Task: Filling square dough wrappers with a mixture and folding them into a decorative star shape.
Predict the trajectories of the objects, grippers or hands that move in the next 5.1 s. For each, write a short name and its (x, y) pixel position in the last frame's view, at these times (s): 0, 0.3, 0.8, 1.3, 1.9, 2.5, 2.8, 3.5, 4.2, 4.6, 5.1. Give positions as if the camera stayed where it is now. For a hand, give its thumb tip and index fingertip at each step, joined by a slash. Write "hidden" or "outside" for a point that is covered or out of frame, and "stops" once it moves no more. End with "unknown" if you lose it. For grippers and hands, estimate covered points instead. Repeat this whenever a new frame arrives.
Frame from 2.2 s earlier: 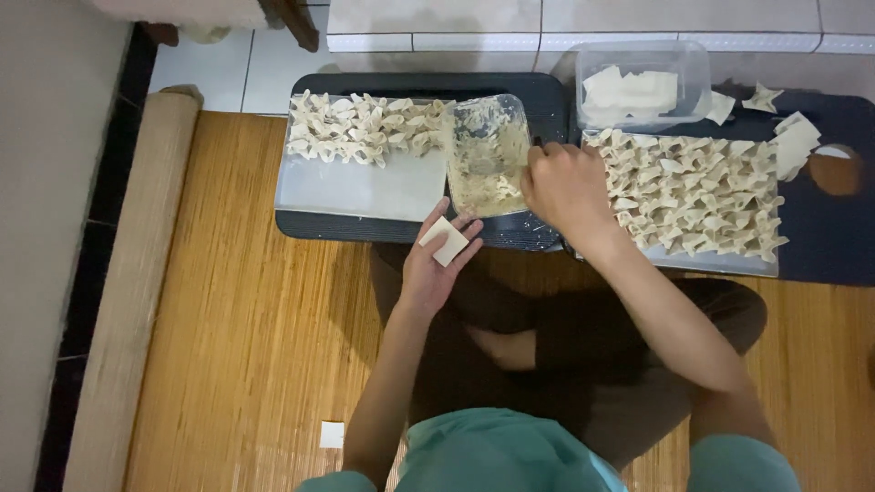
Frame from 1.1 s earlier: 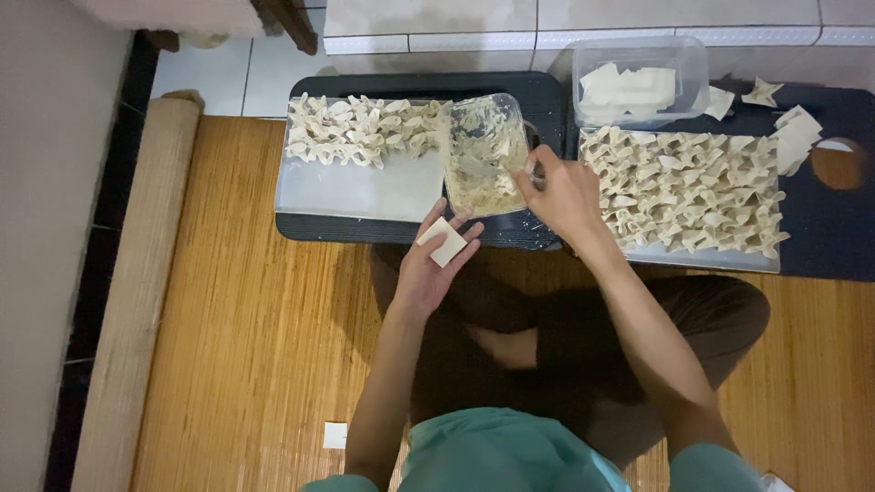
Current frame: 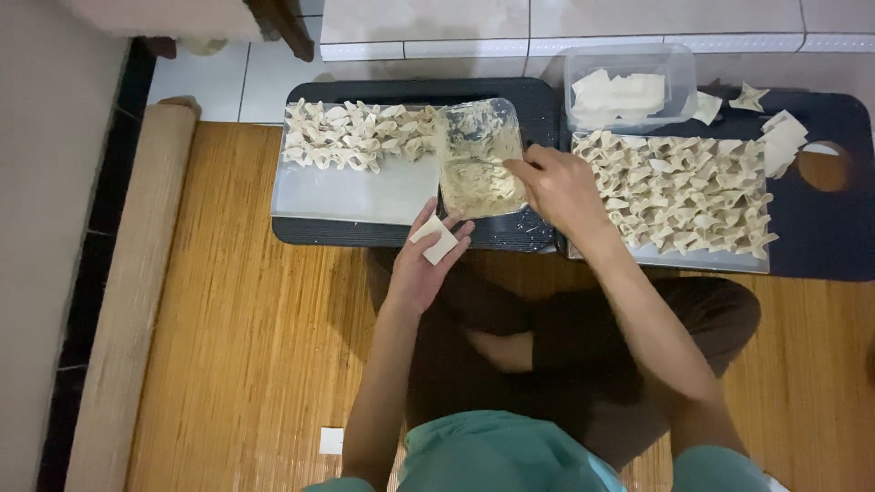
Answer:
square dough wrapper: (435, 239) (434, 239) (434, 239) (435, 240) (435, 239) (429, 235) (430, 230) (436, 230) (415, 227) (425, 224) (436, 230)
metal fork: (489, 163) (489, 172) (509, 164) (493, 176) (500, 167) (501, 201) (481, 231) (483, 241) (507, 236) (491, 240) (512, 233)
left hand: (441, 232)/(436, 200) (442, 231)/(436, 199) (441, 232)/(436, 201) (443, 232)/(436, 200) (441, 231)/(436, 200) (410, 218)/(418, 194) (404, 216)/(413, 188) (405, 221)/(421, 190) (390, 223)/(403, 191) (401, 224)/(395, 189) (419, 225)/(412, 216)
right hand: (523, 166)/(511, 175) (527, 175)/(510, 181) (548, 171)/(532, 174) (520, 190)/(507, 187) (521, 179)/(515, 178) (532, 213)/(523, 208) (519, 243)/(506, 242) (530, 253)/(515, 252) (558, 250)/(539, 248) (542, 252)/(529, 252) (557, 249)/(547, 247)

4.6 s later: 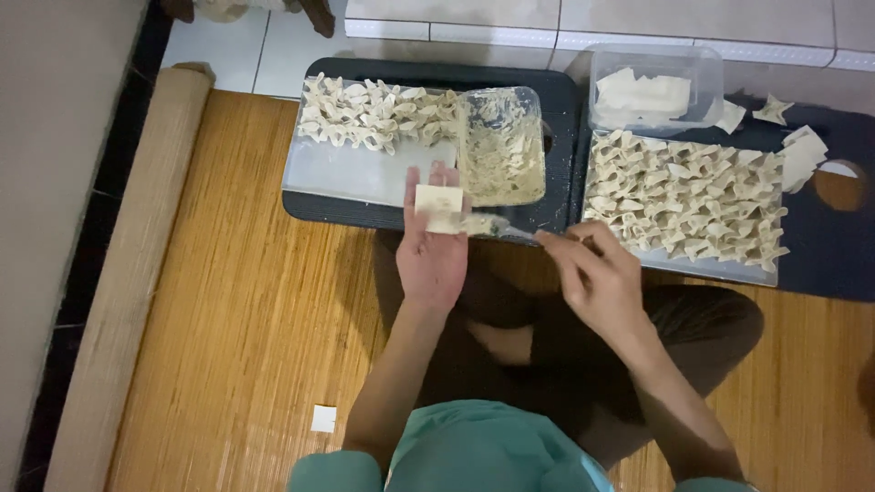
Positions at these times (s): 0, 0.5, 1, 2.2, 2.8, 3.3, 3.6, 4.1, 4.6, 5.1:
square dough wrapper: (439, 208) (451, 214) (463, 221) (464, 200) (446, 197) (447, 198) (450, 198) (438, 195) (462, 200) (478, 216)
metal fork: (506, 228) (528, 223) (533, 214) (530, 224) (540, 216) (518, 215) (524, 223) (528, 221) (535, 224) (554, 221)
left hand: (416, 205)/(411, 170) (434, 207)/(428, 197) (448, 216)/(435, 209) (449, 211)/(428, 196) (427, 205)/(405, 192) (433, 206)/(413, 192) (439, 207)/(416, 191) (426, 204)/(399, 193) (421, 200)/(435, 178) (463, 230)/(463, 222)
right hand: (556, 244)/(542, 243) (572, 242)/(563, 239) (584, 229)/(568, 229) (567, 241)/(563, 244) (587, 233)/(577, 236) (562, 234)/(553, 236) (566, 240)/(561, 243) (565, 239)/(560, 237) (584, 230)/(575, 228) (637, 210)/(604, 217)

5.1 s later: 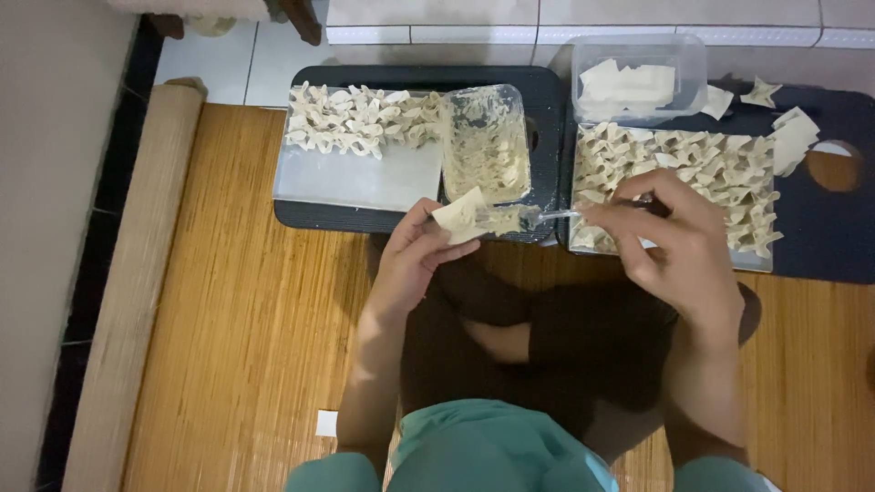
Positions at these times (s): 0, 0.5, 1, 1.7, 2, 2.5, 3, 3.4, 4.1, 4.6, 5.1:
square dough wrapper: (462, 216) (449, 210) (435, 202) (429, 200) (437, 200) (430, 196) (425, 194) (421, 193) (414, 193) (443, 197) (446, 191)
metal fork: (535, 217) (531, 199) (503, 210) (507, 208) (487, 217) (493, 216) (499, 219) (502, 215) (475, 231) (513, 204) (492, 215)
left hand: (448, 231)/(448, 222) (425, 208)/(444, 190) (408, 206)/(423, 185) (404, 200)/(420, 175) (409, 206)/(421, 183) (403, 204)/(413, 181) (397, 198)/(409, 166) (394, 197)/(404, 167) (390, 203)/(380, 169) (408, 202)/(414, 197) (423, 201)/(420, 168)
right hand: (616, 203)/(583, 212) (588, 204)/(579, 200) (547, 216)/(540, 222) (556, 219)/(544, 223) (542, 228)/(527, 229) (546, 232)/(534, 235) (543, 235)/(533, 240) (541, 232)/(534, 236) (523, 250)/(513, 246) (572, 216)/(556, 218) (544, 231)/(533, 234)

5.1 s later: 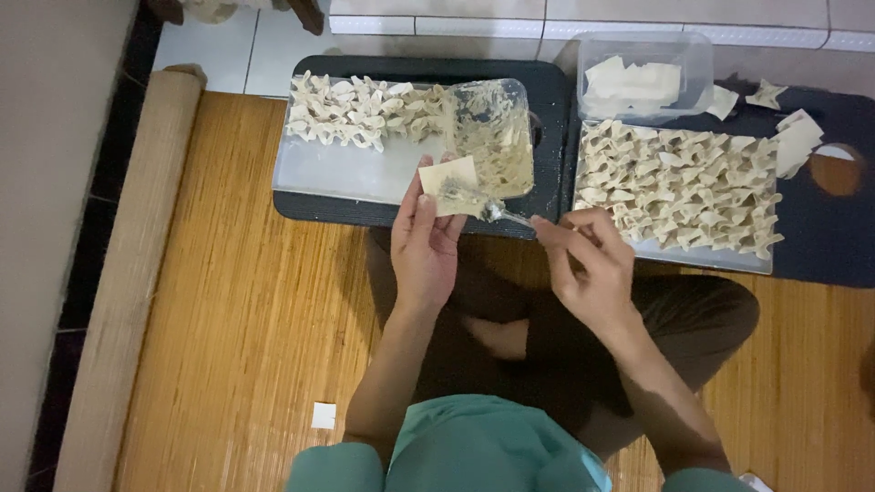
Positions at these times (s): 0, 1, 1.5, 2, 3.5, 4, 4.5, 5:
square dough wrapper: (450, 186) (445, 184) (427, 183) (423, 202) (461, 248) (467, 256) (479, 254) (483, 248)
metal fork: (496, 210) (498, 206) (526, 202) (519, 150) (519, 161) stops
left hand: (427, 195)/(424, 161) (423, 195)/(421, 163) (406, 197)/(403, 166) (393, 204)/(407, 178) (472, 266)/(433, 219) (478, 264)/(445, 238) (482, 260)/(448, 229) (483, 257)/(450, 228)
right hand: (548, 228)/(537, 231) (548, 226)/(537, 225) (567, 224)/(563, 224) (560, 171)/(550, 167) (484, 251)/(483, 219) (490, 252)/(483, 228) (500, 247)/(498, 230) (504, 244)/(495, 238)

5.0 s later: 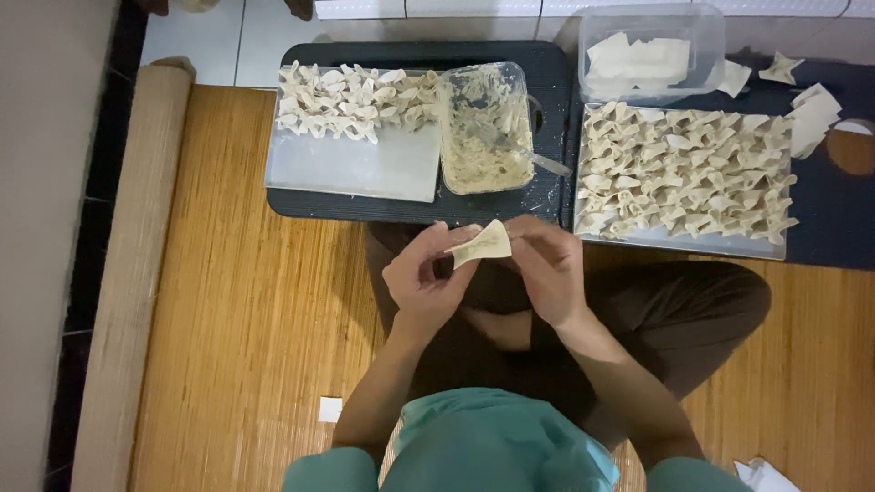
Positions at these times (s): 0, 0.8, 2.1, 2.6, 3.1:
square dough wrapper: (483, 245) (508, 247) (523, 258) stops
left hand: (483, 255)/(447, 227) (500, 265)/(481, 226) (520, 266)/(492, 262) (515, 260)/(492, 252) (511, 263)/(472, 247)
right hand: (505, 239)/(496, 234) (510, 237)/(510, 235) (518, 257)/(528, 246) (517, 251)/(521, 245) (519, 261)/(522, 250)

